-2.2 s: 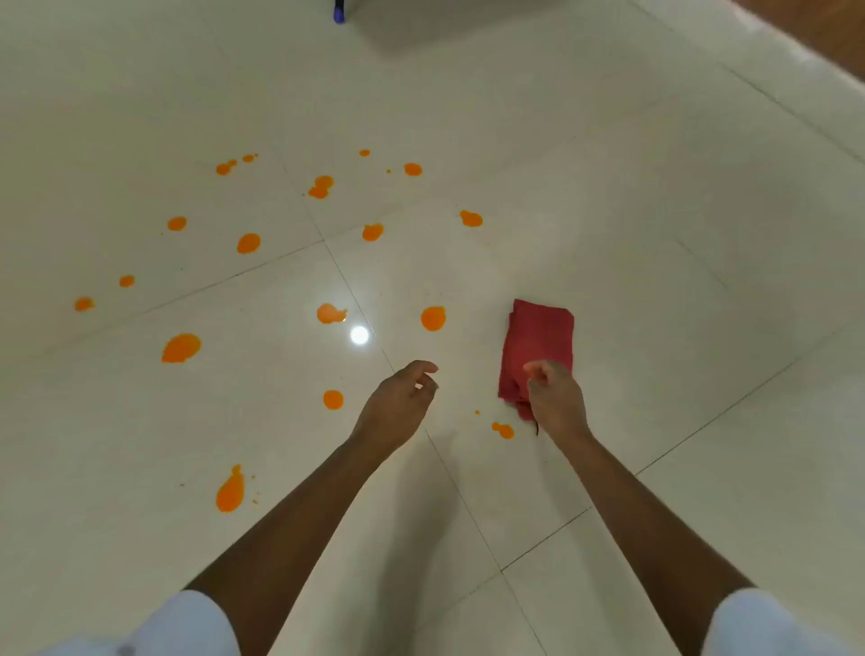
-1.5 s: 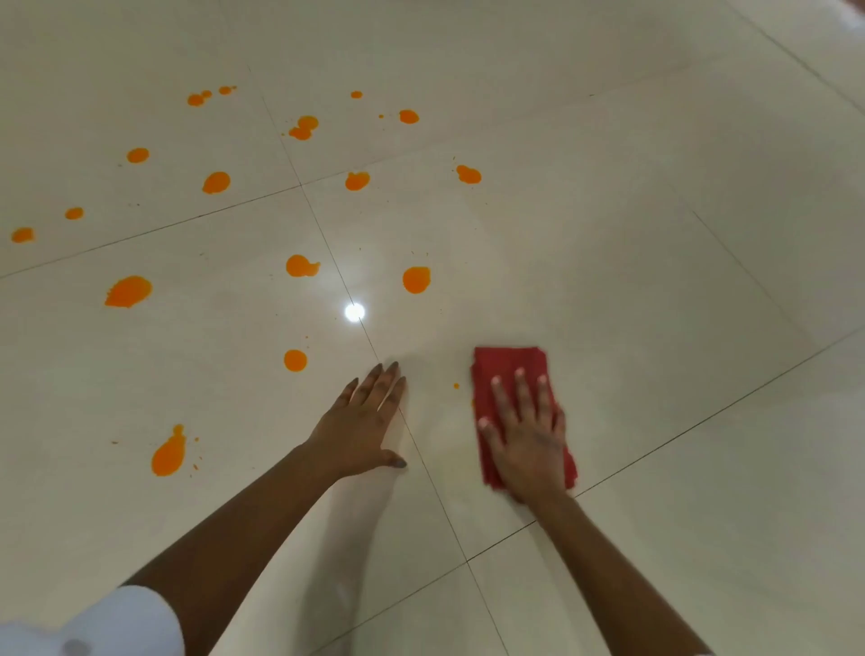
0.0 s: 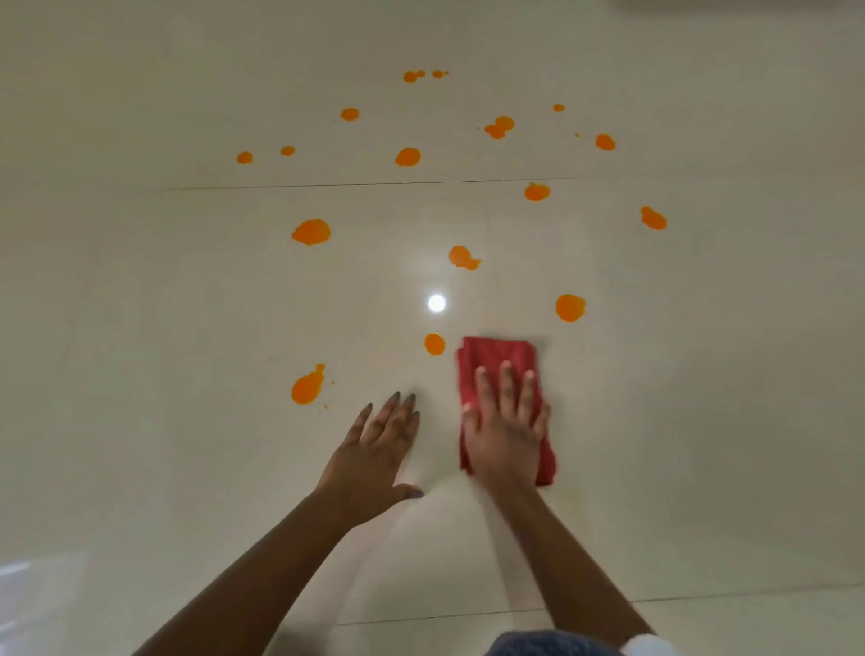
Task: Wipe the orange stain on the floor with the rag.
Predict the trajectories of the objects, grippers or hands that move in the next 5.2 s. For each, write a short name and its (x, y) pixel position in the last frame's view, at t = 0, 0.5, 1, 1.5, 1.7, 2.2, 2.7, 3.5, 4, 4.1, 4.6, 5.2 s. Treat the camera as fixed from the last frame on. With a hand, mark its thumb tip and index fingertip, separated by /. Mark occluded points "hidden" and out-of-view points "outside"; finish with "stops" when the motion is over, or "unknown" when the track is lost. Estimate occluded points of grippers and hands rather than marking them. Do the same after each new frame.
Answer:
red rag: (503, 410) (419, 499) (307, 461) (278, 423) (345, 365) (388, 480) (420, 455) (494, 443) (549, 468) (566, 417) (553, 406) (457, 338)
left hand: (422, 495)/(405, 423) (322, 499)/(273, 414) (271, 483)/(202, 406) (257, 478)/(182, 404) (257, 489)/(187, 415) (278, 522)/(230, 435) (363, 462)/(312, 374) (390, 435)/(359, 344) (482, 452)/(474, 359) (483, 454)/(476, 358) (475, 439)/(468, 351) (352, 383)/(355, 309)
right hand: (472, 409)/(485, 376) (374, 497)/(374, 450) (265, 471)/(258, 429) (234, 436)/(224, 399) (305, 362)/(311, 328) (347, 471)/(355, 427) (373, 454)/(371, 412) (460, 416)/(477, 377) (505, 445)/(515, 405) (528, 401)/(531, 365) (515, 391)/(517, 360) (422, 329)/(413, 300)

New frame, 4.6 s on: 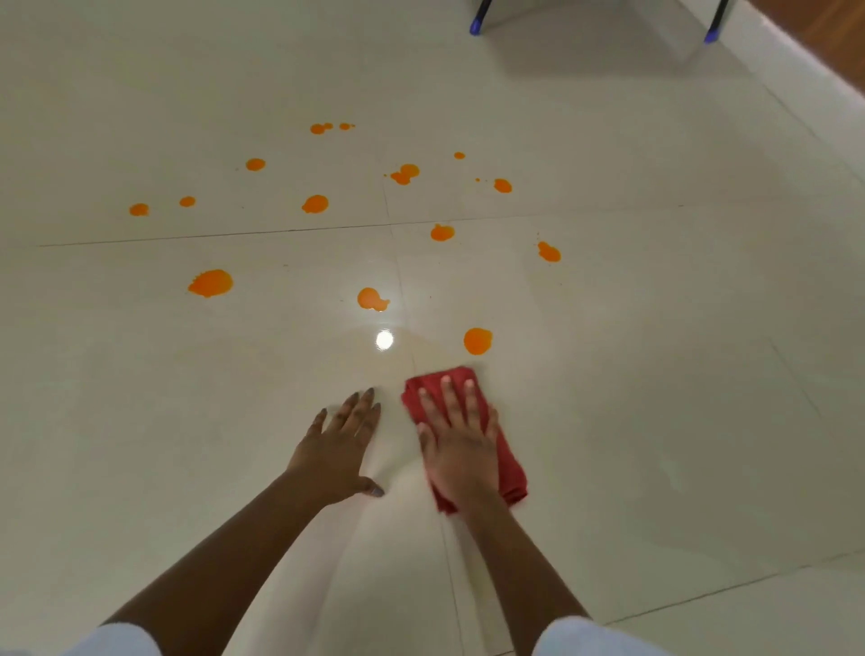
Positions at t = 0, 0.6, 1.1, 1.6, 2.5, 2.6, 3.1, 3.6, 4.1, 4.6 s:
red rag: (464, 440) (365, 381) (253, 398) (201, 361) (238, 344) (233, 316) (206, 308) (167, 290) (144, 262) (131, 274)
left hand: (386, 485)/(375, 393) (250, 441)/(253, 360) (131, 427)/(141, 356) (150, 396)/(113, 341) (180, 379)/(136, 304) (177, 381)/(147, 302) (172, 367)/(140, 310) (100, 357)/(56, 298) (104, 364)/(35, 304) (107, 367)/(36, 306)
right hand: (425, 429)/(427, 396) (327, 375)/(317, 345) (203, 392)/(201, 355) (142, 372)/(132, 348) (195, 331)/(198, 304) (182, 310)/(175, 288) (151, 304)/(141, 282) (112, 285)/(105, 263) (98, 248)/(97, 223) (84, 260)/(78, 233)

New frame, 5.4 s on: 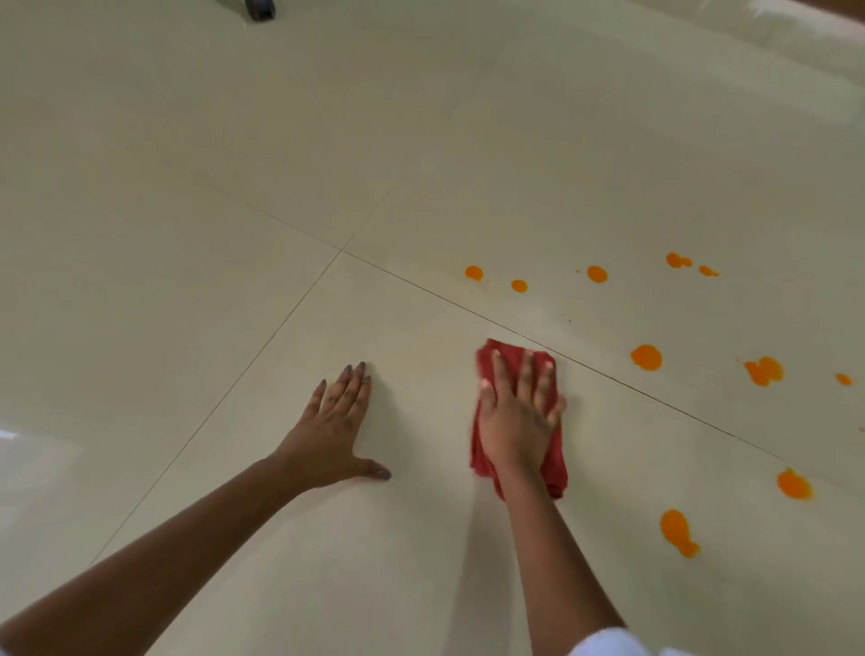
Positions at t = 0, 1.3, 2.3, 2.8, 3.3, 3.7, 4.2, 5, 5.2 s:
red rag: (519, 419) (569, 529) (712, 551) (755, 615) outside outside outside outside outside
left hand: (395, 475)/(367, 368) (499, 514)/(512, 413) (590, 568)/(632, 467) (621, 588)/(656, 480) outside/(714, 542) outside/(704, 551) outside/(746, 562) outside/(772, 564) outside/(770, 562)
right hand: (491, 383)/(501, 354) (539, 519)/(552, 514) (682, 508)/(700, 474) (740, 573)/(757, 543) outside outside outside outside outside

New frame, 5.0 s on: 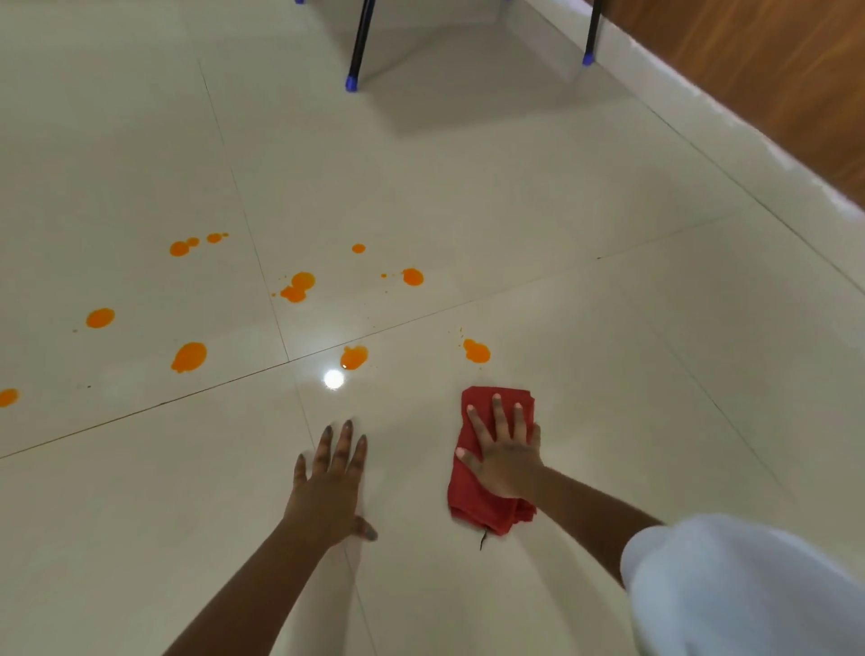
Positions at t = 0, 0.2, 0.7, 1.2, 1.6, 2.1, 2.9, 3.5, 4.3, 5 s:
red rag: (493, 459) (491, 456) (531, 431) (500, 428) (450, 433) (440, 434) (329, 386) (348, 512) (340, 391) (257, 429)
left hand: (378, 532)/(358, 431) (380, 530)/(355, 431) (427, 476)/(414, 377) (411, 448)/(367, 409) (399, 458)/(365, 384) (338, 463)/(306, 399) (285, 490)/(221, 412) (281, 537)/(217, 455) (247, 584)/(203, 510) (135, 554)/(130, 462)
right hand: (458, 446)/(472, 402) (453, 429)/(470, 398) (503, 411)/(509, 384) (465, 420)/(459, 389) (417, 430)/(408, 396) (404, 434)/(393, 401) (295, 385)/(283, 356) (313, 531)/(284, 495) (303, 398)/(296, 369) (224, 446)/(203, 424)

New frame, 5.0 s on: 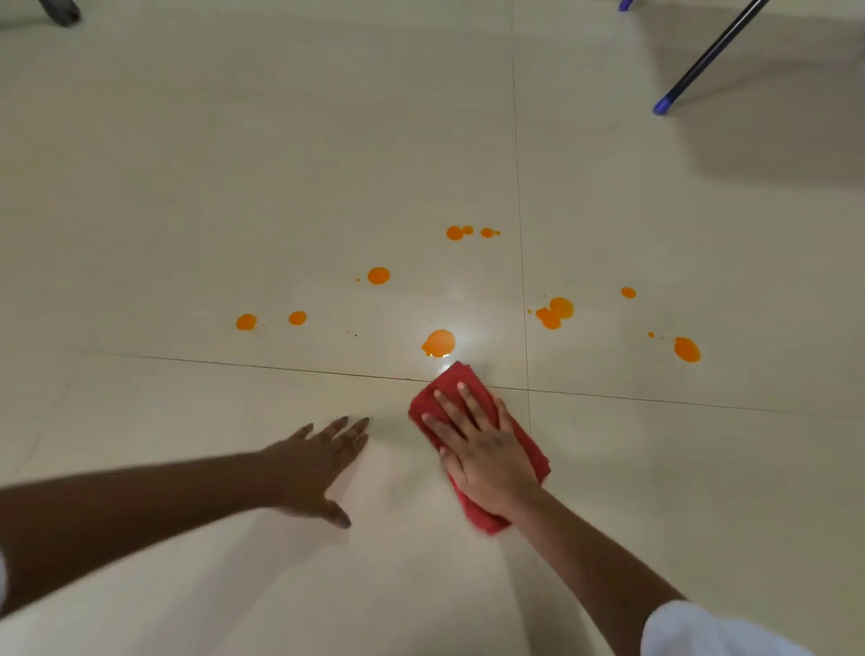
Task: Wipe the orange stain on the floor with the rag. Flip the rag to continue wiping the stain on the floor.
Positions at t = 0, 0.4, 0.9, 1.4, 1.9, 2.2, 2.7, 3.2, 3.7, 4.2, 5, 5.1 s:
red rag: (478, 446) (468, 452) (381, 432) (345, 425) (314, 432) (311, 432) (317, 425) (306, 321) (355, 436) (363, 420) (281, 322) (327, 326)
left hand: (354, 517)/(368, 422) (288, 524)/(307, 418) (286, 494)/(304, 405) (325, 404)/(332, 404) (299, 373)/(318, 394) (288, 381)/(313, 400) (285, 396)/(296, 398) (227, 328)/(263, 335) (271, 450)/(279, 438) (280, 386)/(294, 371) (202, 398)/(164, 340) (218, 419)/(178, 347)
right hand: (445, 449)/(430, 414) (422, 447)/(427, 411) (348, 429)/(343, 390) (371, 416)/(380, 408) (291, 402)/(311, 407) (293, 396)/(311, 409) (330, 396)/(334, 407) (344, 302)/(331, 294) (282, 579)/(301, 535) (401, 425)/(397, 415) (238, 328)/(234, 309) (286, 321)/(289, 297)

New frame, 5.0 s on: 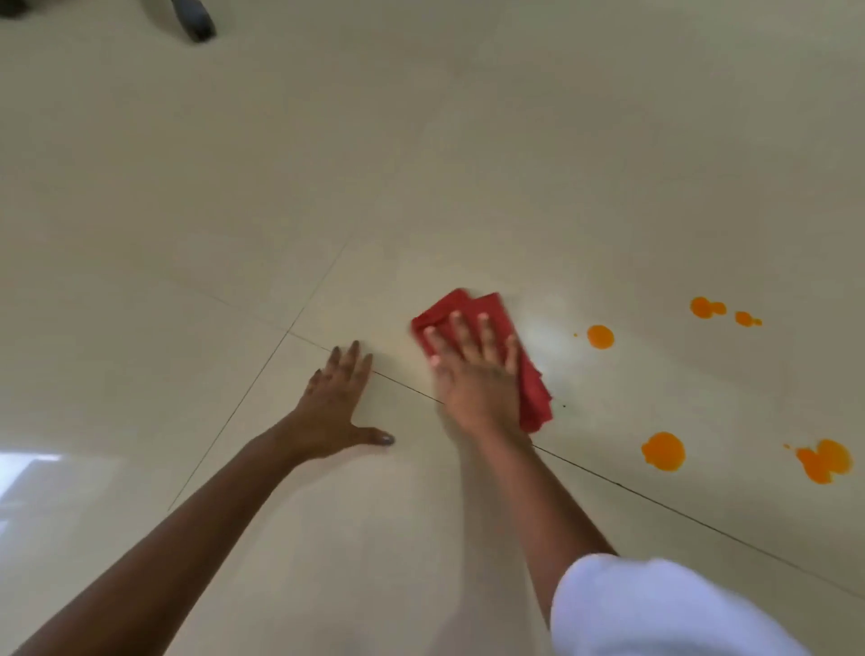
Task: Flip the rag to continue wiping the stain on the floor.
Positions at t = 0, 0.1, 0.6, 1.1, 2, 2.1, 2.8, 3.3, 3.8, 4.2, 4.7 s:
red rag: (482, 363) (533, 383) (534, 386) (496, 376) (547, 406) (583, 466) (566, 399) (578, 496) (575, 478) (638, 537) (725, 538)
left hand: (400, 437)/(361, 345) (410, 463)/(372, 356) (405, 461)/(364, 352) (403, 434)/(342, 335) (455, 457)/(425, 341) (475, 454)/(452, 342) (482, 454)/(483, 339) (505, 486)/(530, 369) (500, 477)/(532, 369) (564, 506)/(593, 385) (657, 483)/(693, 376)
right hand: (439, 357)/(434, 329) (489, 364)/(494, 332) (491, 359)/(498, 324) (454, 354)/(456, 323) (508, 377)/(523, 341) (546, 419)/(563, 384) (521, 373)/(526, 335) (532, 457)/(544, 414) (534, 443)/(544, 402) (595, 484)/(613, 448) (681, 485)/(694, 449)

